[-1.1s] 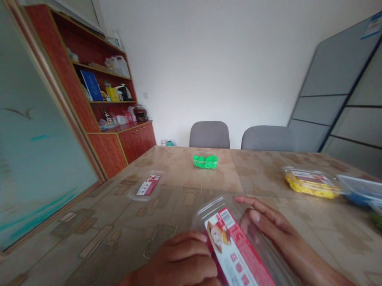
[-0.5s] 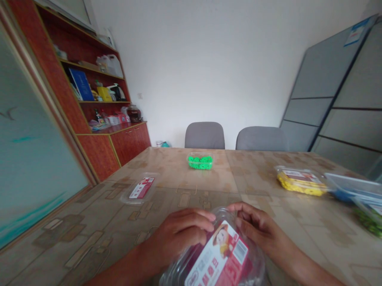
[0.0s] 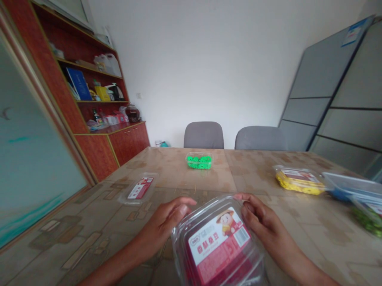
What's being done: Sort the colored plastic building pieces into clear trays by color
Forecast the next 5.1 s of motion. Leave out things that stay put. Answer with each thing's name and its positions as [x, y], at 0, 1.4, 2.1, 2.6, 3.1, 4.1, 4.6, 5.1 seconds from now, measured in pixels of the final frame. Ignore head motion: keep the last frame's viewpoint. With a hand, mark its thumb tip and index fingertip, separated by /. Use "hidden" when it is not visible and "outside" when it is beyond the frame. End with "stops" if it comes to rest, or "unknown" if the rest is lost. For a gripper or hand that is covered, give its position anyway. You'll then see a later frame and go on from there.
clear tray for red pieces: [222, 258] [222, 258] [222, 258] [222, 258] [222, 258] [222, 258] [222, 258] [230, 264]
clear lid with pink label: [217, 242] [169, 200] [220, 242] [220, 247] [221, 249] [227, 250] [226, 251] [219, 248]
pile of red building pieces: [218, 262] [218, 262] [218, 262] [218, 262] [218, 262] [218, 262] [218, 262] [237, 273]
left hand: [186, 205]/[195, 206] [159, 190]/[163, 186] [200, 219]/[211, 216] [200, 221]/[200, 223] [190, 222]/[188, 234] outside/[234, 242] outside/[234, 253] [210, 283]/[222, 267]
right hand: [242, 209]/[236, 204] [237, 209]/[232, 210] [233, 210]/[233, 224] [231, 212]/[230, 220] [229, 211]/[233, 223] [241, 227]/[232, 226] [253, 253]/[237, 234] [254, 258]/[235, 238]

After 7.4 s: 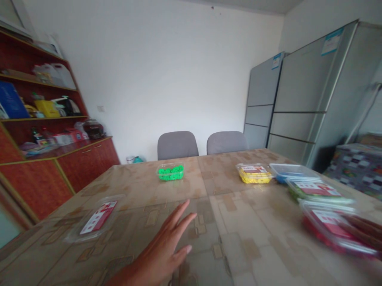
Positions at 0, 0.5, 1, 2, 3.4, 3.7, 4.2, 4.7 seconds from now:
clear tray of bright green pieces: [171, 172] [171, 172] [171, 172] [168, 182] [139, 270] [139, 276] stops
clear lid with dark red label: [98, 218] [98, 218] [98, 218] [98, 218] [101, 216] [136, 209] [157, 270] [162, 277]
left hand: [180, 247]/[195, 217] [136, 238]/[147, 215] [141, 220]/[150, 203] [166, 197]/[168, 175] [107, 229]/[94, 210] [125, 244]/[127, 196] outside/[155, 245] [130, 262]/[141, 245]

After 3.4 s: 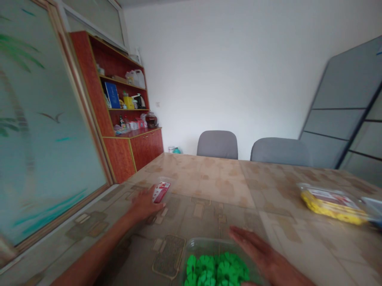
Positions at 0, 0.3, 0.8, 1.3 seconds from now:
clear tray of bright green pieces: [216, 266] [222, 275] stops
clear lid with dark red label: [159, 192] [192, 198] [216, 268] [219, 277]
left hand: [162, 204]/[155, 185] [181, 226]/[185, 183] outside/[211, 240] [189, 245]/[195, 233]
right hand: outside/[228, 235] [251, 229]/[240, 215] [240, 237]/[237, 250] [242, 244]/[238, 251]

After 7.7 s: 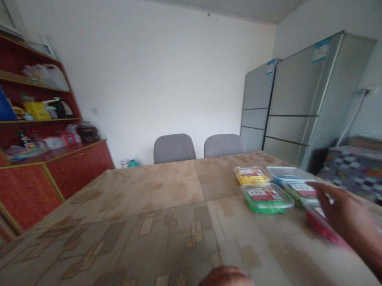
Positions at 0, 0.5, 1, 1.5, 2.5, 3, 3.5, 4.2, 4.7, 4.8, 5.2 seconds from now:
clear tray for red pieces: [322, 224] [297, 233] [271, 243] [242, 254] [151, 283] outside outside [136, 284] outside outside outside
clear lid with pink label: [321, 212] [296, 222] [269, 233] [240, 245] [154, 269] [146, 281] [146, 281] [141, 272] [141, 275] [134, 279] [138, 276]
pile of red building pieces: [322, 226] [297, 236] [270, 247] [241, 258] outside outside outside outside outside outside outside

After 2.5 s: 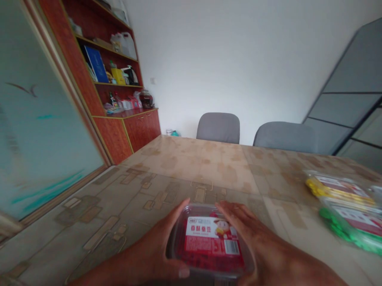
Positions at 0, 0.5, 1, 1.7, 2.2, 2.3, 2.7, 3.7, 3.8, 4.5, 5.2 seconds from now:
clear tray for red pieces: [210, 248] [204, 254] [204, 254] [200, 244] [199, 247] [196, 249] [196, 244] [191, 245] [191, 245] [193, 242] [193, 238]
clear lid with pink label: [211, 237] [204, 243] [204, 243] [199, 232] [199, 234] [196, 236] [197, 233] [197, 238] [197, 238] [200, 233] [222, 209]
pile of red building pieces: [209, 251] [203, 258] [203, 257] [198, 247] [197, 250] [195, 251] [195, 247] [190, 248] [189, 248] [190, 246] [192, 238]
left hand: [189, 275]/[187, 201] outside/[190, 207] outside/[192, 212] [182, 266]/[192, 212] [185, 272]/[195, 215] [183, 267]/[187, 203] [175, 232]/[168, 187] [172, 240]/[168, 200] [171, 243]/[168, 199] [167, 244]/[176, 199] [169, 220]/[180, 206]
right hand: outside/[218, 208] outside/[214, 212] outside/[214, 233] outside/[215, 253] outside/[216, 259] outside/[216, 257] [198, 205]/[194, 209] [173, 201]/[173, 205] [174, 201]/[174, 205] [176, 191]/[175, 199] [228, 171]/[220, 163]

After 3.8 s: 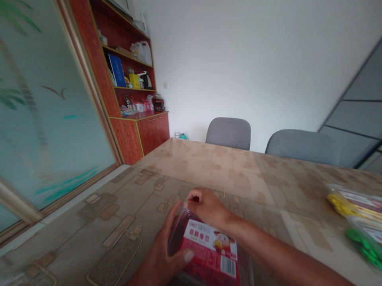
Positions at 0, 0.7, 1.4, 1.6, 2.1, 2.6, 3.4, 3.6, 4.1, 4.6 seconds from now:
clear tray for red pieces: [209, 254] [213, 252] [212, 247] [202, 233] [193, 227] [192, 228] [195, 229] [200, 215] [203, 186] [181, 171]
clear lid with pink label: [209, 246] [214, 242] [245, 221] [257, 185] [224, 182] [182, 187] [134, 216] stops
pile of red building pieces: [208, 257] [210, 255] [210, 247] [201, 233] [193, 228] [191, 229] [194, 228] [197, 215] [200, 184] [191, 190]
left hand: [190, 249]/[182, 203] [186, 250]/[191, 204] [186, 225]/[194, 211] [179, 210]/[185, 199] [172, 207]/[163, 214] [169, 195]/[168, 185] [106, 225]/[115, 206] [157, 202]/[167, 190] [186, 175]/[186, 166] [172, 172]/[169, 156]
right hand: [188, 205]/[188, 210] [193, 196]/[192, 204] [251, 181]/[242, 171] [267, 164]/[267, 162] [230, 179]/[228, 181] [192, 183]/[187, 183] [214, 205]/[217, 220] [222, 198]/[220, 211] [234, 194]/[224, 186] [224, 200]/[219, 189]

